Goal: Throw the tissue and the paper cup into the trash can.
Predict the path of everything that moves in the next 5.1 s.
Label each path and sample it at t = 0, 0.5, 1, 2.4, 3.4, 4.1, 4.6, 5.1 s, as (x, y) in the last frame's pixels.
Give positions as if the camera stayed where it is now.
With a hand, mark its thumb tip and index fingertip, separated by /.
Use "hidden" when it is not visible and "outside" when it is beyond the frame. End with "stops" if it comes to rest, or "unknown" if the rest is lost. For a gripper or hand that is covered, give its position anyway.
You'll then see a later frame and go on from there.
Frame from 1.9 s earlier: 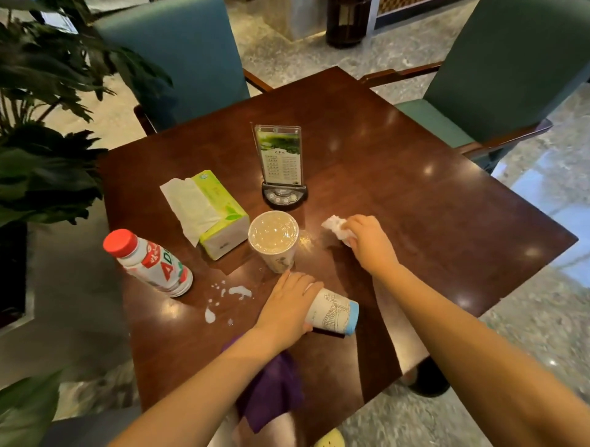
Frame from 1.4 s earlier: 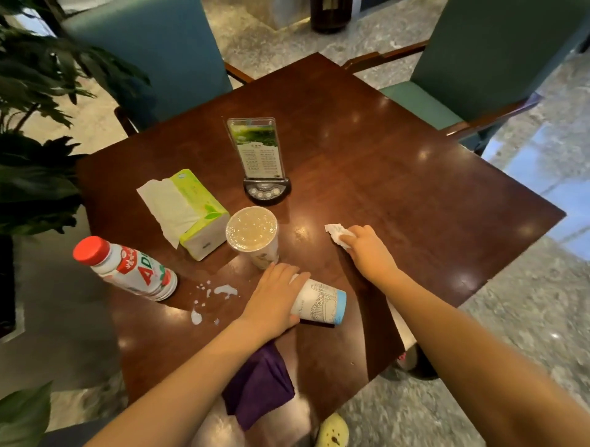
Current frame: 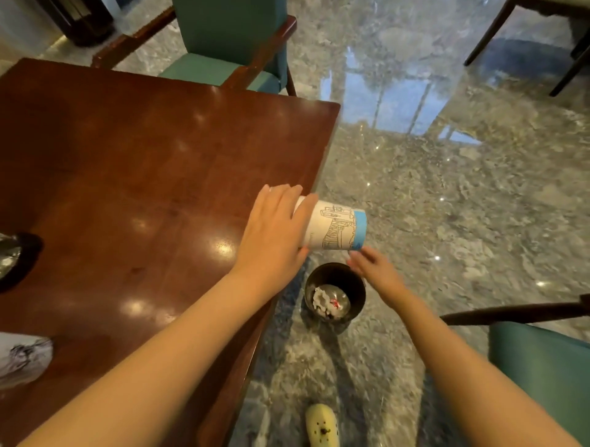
white paper cup with blue base: (330, 226) (358, 217) (359, 255) (339, 291) stops
tall paper cup with film lid: (22, 359) (22, 359) (22, 359) (22, 359) outside (60, 322) (278, 253) (347, 263)
left hand: (302, 247)/(308, 196) (326, 231)/(345, 186) (345, 225)/(347, 179) (282, 242)/(269, 217) outside outside/(81, 441) (238, 353)/(219, 300) (295, 242)/(281, 206)
right hand: (349, 250)/(346, 243) (402, 207)/(368, 212) (379, 257)/(386, 254) (313, 283)/(333, 282) outside outside (258, 296)/(231, 205) (339, 288)/(346, 225)

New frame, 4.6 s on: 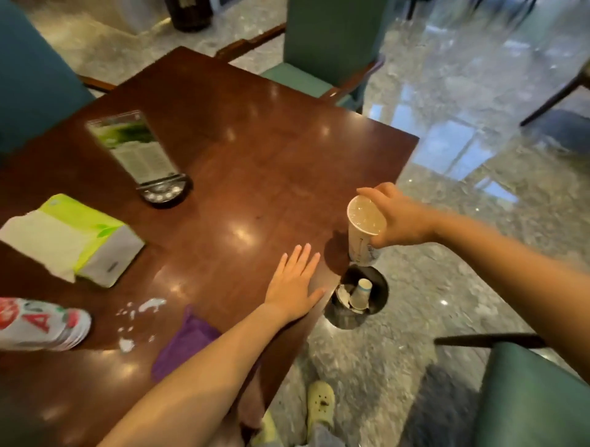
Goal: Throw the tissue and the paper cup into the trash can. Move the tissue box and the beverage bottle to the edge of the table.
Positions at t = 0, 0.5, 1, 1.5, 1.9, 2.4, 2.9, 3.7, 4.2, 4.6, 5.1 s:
tall paper cup with film lid: (365, 229) (396, 256) (369, 279) (356, 292) (352, 294) (352, 294) (352, 294) hidden hidden hidden hidden
white beverage bottle with red cap: (39, 324) (39, 324) (39, 324) (39, 324) (39, 324) (39, 324) (39, 324) (29, 312) outside outside outside
green tissue box: (81, 240) (81, 240) (81, 240) (81, 240) (81, 240) (81, 240) (81, 240) (101, 239) (92, 221) (37, 199) (20, 203)
left hand: (326, 285)/(317, 250) (374, 226)/(367, 200) (378, 212)/(375, 192) (378, 214)/(376, 193) (375, 216)/(373, 196) (300, 245)/(296, 235) (138, 360)/(140, 343) (21, 303)/outside outside outside outside
right hand: (367, 244)/(357, 187) (394, 268)/(407, 226) (362, 283)/(383, 259) (352, 290)/(368, 274) (362, 302)/(368, 297) (350, 253)/(346, 253) (179, 312)/(192, 297) (65, 269)/(71, 223) (51, 236)/(55, 199) (9, 214)/(0, 182) outside

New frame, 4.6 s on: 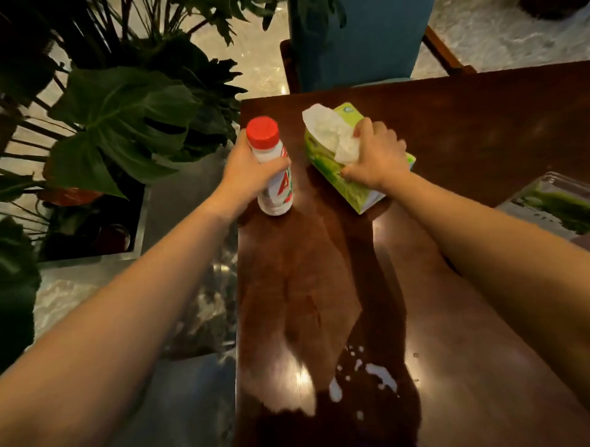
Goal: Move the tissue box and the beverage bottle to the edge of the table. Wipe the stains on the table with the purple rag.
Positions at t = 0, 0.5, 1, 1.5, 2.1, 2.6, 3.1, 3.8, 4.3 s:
white beverage bottle with red cap: (271, 168) (270, 146) stops
green tissue box: (353, 159) (334, 148) (333, 148) (341, 149) stops
acrylic menu stand with black base: (549, 210) (549, 210) (549, 210) (549, 210) (508, 224) (438, 150) (414, 109) stops
left hand: (288, 160)/(265, 132) (285, 136)/(263, 114) (281, 153)/(248, 146) (359, 253)/(344, 226) (362, 276)/(355, 238) (374, 282)/(357, 236) (372, 281)/(357, 236) (359, 277)/(356, 237) (311, 376)/(299, 333)
right hand: (340, 172)/(357, 135) (326, 160)/(335, 126) (338, 180)/(351, 128) (427, 199)/(440, 149) (549, 187)/(550, 171) (471, 107)/(462, 100) (433, 65)/(421, 62) (443, 77)/(446, 25) (417, 346)/(409, 310)

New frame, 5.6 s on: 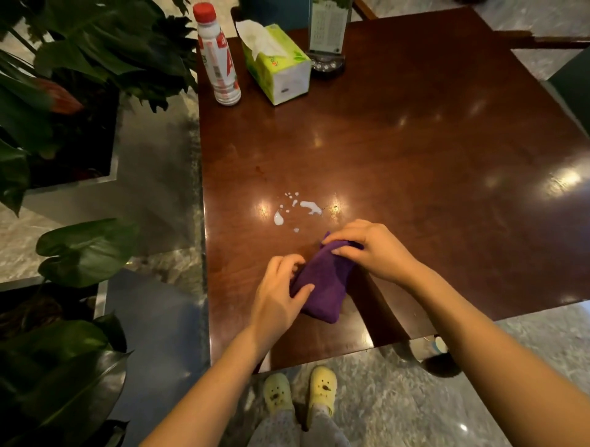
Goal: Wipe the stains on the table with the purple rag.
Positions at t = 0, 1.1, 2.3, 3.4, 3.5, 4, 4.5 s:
purple rag: (326, 279) (371, 206) (352, 241) (297, 141) (272, 146) (247, 184) (343, 161)
left hand: (313, 285)/(306, 262) (348, 206)/(347, 198) (255, 215)/(254, 200) (251, 193)/(237, 177) (251, 192)/(237, 176) (260, 247)/(243, 237) (263, 251)/(241, 232)
right hand: (333, 249)/(322, 241) (418, 189)/(410, 178) (330, 249)/(327, 223) (269, 138)/(272, 116) (244, 143)/(246, 121) (232, 193)/(215, 172) (325, 166)/(314, 145)

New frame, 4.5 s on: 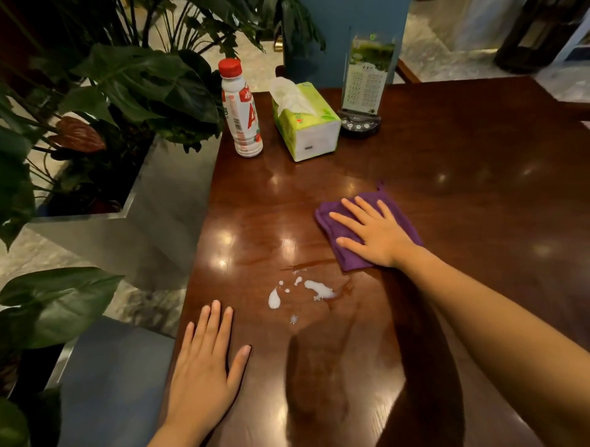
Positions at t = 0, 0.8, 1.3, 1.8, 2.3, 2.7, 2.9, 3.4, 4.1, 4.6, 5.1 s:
purple rag: (368, 229) (297, 284) (261, 323) (347, 404) (319, 269) (247, 306) (246, 332) (289, 425) (297, 388) (398, 399) outside
left hand: (245, 343)/(227, 309) (243, 356)/(225, 322) outside/(198, 396) (217, 446)/(200, 393) (218, 444)/(201, 393) (219, 445)/(201, 393) (215, 446)/(196, 393) outside/(189, 406) outside/(191, 406) outside/(191, 406) outside/(197, 402)
right hand: (341, 240)/(332, 211) (263, 277)/(274, 246) (225, 346)/(221, 303) (314, 418)/(297, 374) (283, 274)/(286, 241) (218, 330)/(205, 297) (219, 358)/(201, 324) outside/(235, 404) (255, 401)/(260, 350) (352, 384)/(371, 339) outside/(246, 409)

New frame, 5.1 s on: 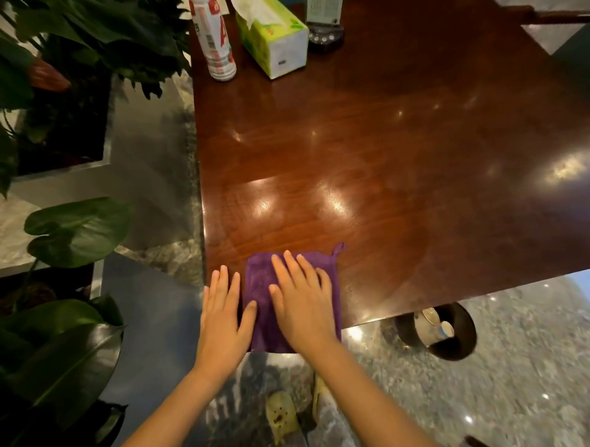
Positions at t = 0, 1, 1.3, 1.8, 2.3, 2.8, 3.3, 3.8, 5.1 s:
purple rag: (291, 301) (320, 227) (333, 267) (327, 258) (262, 190) (242, 169) (314, 283) (347, 244) (370, 271)
left hand: (253, 298)/(236, 267) (307, 232)/(304, 217) (310, 273)/(311, 257) (230, 258)/(214, 241) (230, 262)/(208, 246) (245, 296)/(225, 274) (241, 301)/(224, 274) (284, 280)/(265, 255) (314, 240)/(306, 216)
right hand: (272, 290)/(275, 266) (338, 226)/(332, 217) (347, 260)/(340, 257) (314, 275)/(295, 251) (249, 204)/(235, 190) (228, 179)/(213, 163) (304, 306)/(283, 282) (334, 259)/(318, 236) (348, 277)/(350, 251)

